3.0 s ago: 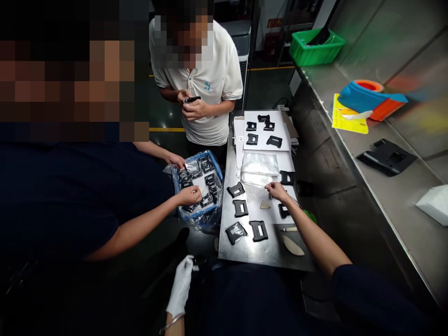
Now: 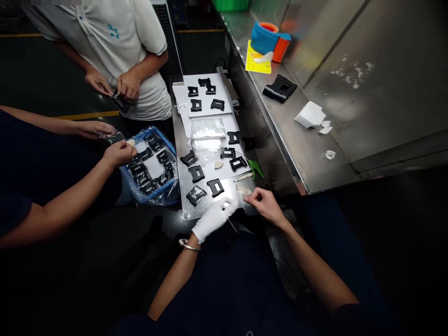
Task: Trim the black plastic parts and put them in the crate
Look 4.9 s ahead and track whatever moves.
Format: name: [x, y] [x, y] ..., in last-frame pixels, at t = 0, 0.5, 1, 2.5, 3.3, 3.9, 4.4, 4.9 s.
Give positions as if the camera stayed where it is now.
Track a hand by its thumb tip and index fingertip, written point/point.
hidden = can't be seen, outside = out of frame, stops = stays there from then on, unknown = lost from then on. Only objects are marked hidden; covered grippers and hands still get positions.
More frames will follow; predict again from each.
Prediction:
black plastic part: [232, 227] [229, 226] hidden hidden [230, 219] [228, 212] [227, 208] [225, 207]
clear plastic bag: [242, 202] [239, 209] [233, 204] [234, 214] [236, 214] [237, 208] [232, 206] [229, 200]
right hand: [245, 198]/[253, 203] [236, 195]/[240, 202] [232, 195]/[235, 204] [237, 207]/[239, 215] [235, 206]/[236, 212] [239, 205]/[237, 210] [234, 210]/[234, 213] [234, 212]/[231, 214]

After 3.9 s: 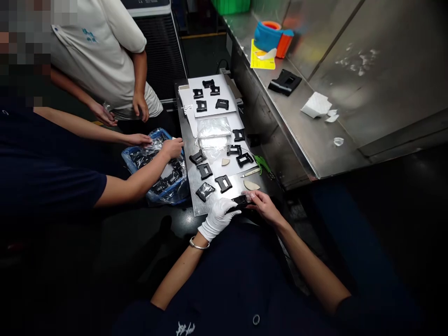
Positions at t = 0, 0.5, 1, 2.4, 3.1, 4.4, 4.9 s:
black plastic part: [239, 202] [238, 198] [236, 197] [232, 196] [231, 196] [226, 190] [220, 195]
clear plastic bag: [247, 200] [241, 199] [238, 194] [232, 195] [231, 198] [224, 192] [219, 196]
left hand: [240, 210]/[237, 206] [239, 204]/[240, 202] [232, 192]/[234, 190] [226, 190]/[227, 189] [235, 203]/[237, 189] [227, 195]/[227, 191] [211, 196]/[216, 199]
right hand: [250, 193]/[248, 199] [245, 199]/[245, 203] [245, 201]/[242, 204] [237, 203]/[235, 204] [234, 199]/[235, 205] [227, 200]/[228, 204] [214, 199]/[214, 206]

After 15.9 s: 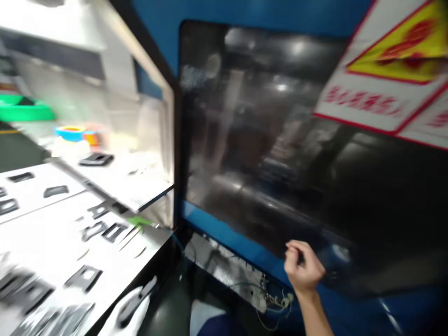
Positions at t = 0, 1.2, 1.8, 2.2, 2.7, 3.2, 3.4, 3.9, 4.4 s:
black plastic part: [133, 306] outside outside [9, 284] [5, 287] [3, 289] [2, 290] outside outside
metal trimming knife: hidden [122, 239] [54, 254] [44, 255] [36, 259] stops
left hand: [144, 297]/[136, 287] outside [11, 283]/outside [35, 270]/[26, 266] [32, 271]/[26, 270] [30, 272]/[24, 268] [30, 273]/[27, 268] [25, 272]/[21, 265] [21, 273]/[17, 268]
right hand: [291, 248]/[286, 246] [127, 237]/[125, 238] [64, 251]/[56, 249] [43, 255]/[60, 245] [34, 258]/[55, 247] [35, 260]/[57, 247] [36, 262]/[60, 249] [34, 262]/[57, 250] [36, 263]/[56, 251]

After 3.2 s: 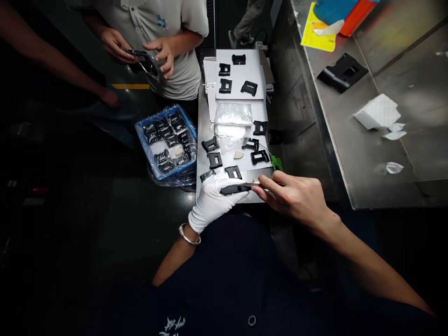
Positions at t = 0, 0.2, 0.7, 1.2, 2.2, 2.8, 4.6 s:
black plastic part: [235, 189] [234, 188] [235, 187] [235, 185] [236, 189] [236, 189] [230, 180]
left hand: [250, 192]/[246, 182] [249, 192]/[247, 184] [249, 190]/[247, 180] [247, 190]/[245, 180] [246, 193]/[244, 184] [246, 192]/[244, 185] [239, 183]/[237, 174]
right hand: [257, 187]/[266, 183] [256, 189]/[266, 185] [257, 190]/[266, 186] [257, 191]/[264, 185] [258, 189]/[270, 187] [255, 194]/[272, 192] [261, 183]/[269, 196]

